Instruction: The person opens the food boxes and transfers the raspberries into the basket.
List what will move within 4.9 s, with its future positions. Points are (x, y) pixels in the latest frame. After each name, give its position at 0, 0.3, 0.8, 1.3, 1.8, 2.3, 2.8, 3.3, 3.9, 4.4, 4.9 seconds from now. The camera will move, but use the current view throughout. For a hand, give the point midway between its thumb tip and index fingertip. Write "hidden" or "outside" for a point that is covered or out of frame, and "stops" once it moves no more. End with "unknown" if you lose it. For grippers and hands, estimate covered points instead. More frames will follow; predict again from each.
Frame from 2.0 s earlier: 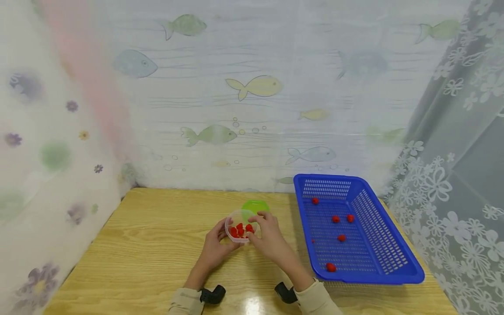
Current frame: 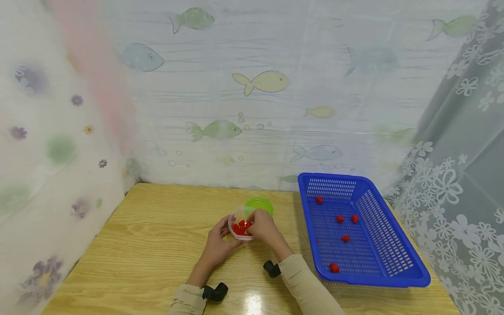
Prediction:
red raspberry: (249, 224) (247, 222) (244, 221) (246, 221) (246, 224) (249, 220) (248, 216) (246, 216) (281, 219) (342, 190) (361, 182)
right hand: (245, 226) (243, 224) (240, 222) (242, 222) (243, 225) (246, 221) (245, 216) (243, 215) (278, 217) (338, 192) (357, 183)

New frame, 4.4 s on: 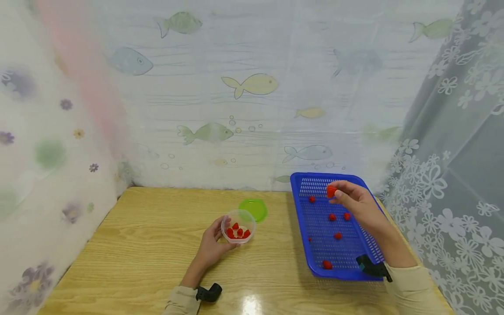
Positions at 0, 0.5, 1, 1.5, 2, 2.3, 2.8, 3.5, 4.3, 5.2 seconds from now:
red raspberry: (332, 190) (351, 181) (348, 184) (318, 230) stops
right hand: (329, 192) (348, 182) (344, 185) (343, 184) (316, 191) (277, 201) (240, 219) (237, 231) (235, 231) (236, 223)

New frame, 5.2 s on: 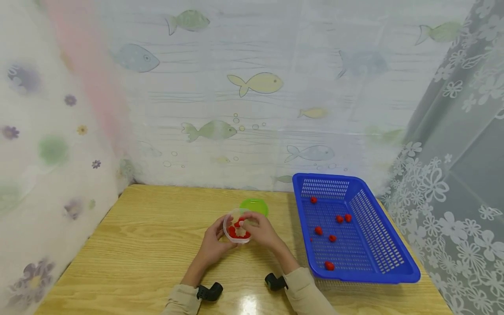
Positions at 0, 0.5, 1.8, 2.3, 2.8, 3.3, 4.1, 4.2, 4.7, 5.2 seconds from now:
red raspberry: (242, 220) (248, 215) (264, 205) (299, 197) (336, 188) (348, 183) (349, 187) (349, 187) (349, 187) (333, 234)
right hand: (238, 221) (244, 216) (261, 204) (295, 197) (330, 189) (342, 184) stops

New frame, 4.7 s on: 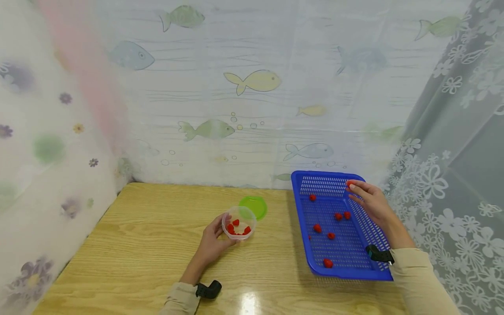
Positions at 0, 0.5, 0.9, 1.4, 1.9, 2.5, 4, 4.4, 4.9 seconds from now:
red raspberry: (350, 185) (333, 233) stops
red raspberry: (235, 222) (235, 222) (235, 222) (235, 222) (235, 222) (234, 227) (233, 229) (233, 224) (242, 214)
right hand: (345, 185) (343, 185) (316, 190) (252, 222) (238, 224) (232, 229) (232, 234) (231, 226) (240, 214)

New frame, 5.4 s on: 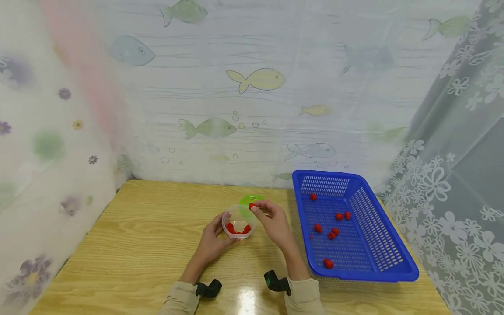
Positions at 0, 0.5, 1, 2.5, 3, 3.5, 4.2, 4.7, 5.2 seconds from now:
red raspberry: (252, 207) (264, 203) (303, 206) (346, 225) stops
right hand: (250, 207) (262, 204) (299, 207) (345, 196) (339, 193) (261, 222) (232, 218) (229, 223) (232, 224)

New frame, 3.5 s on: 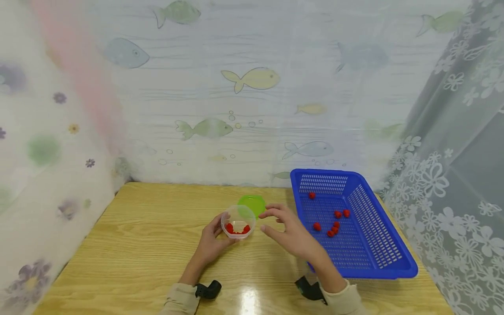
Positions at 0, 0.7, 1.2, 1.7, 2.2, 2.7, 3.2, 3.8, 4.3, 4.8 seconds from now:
red raspberry: (230, 227) (230, 227) (231, 229) (231, 229) (230, 230) (230, 230) (231, 232) (231, 232) (231, 232) (237, 217)
right hand: (258, 222) (231, 218) (228, 224) (231, 225) (229, 225) (230, 226) (230, 227) (231, 226) (230, 224) (234, 216)

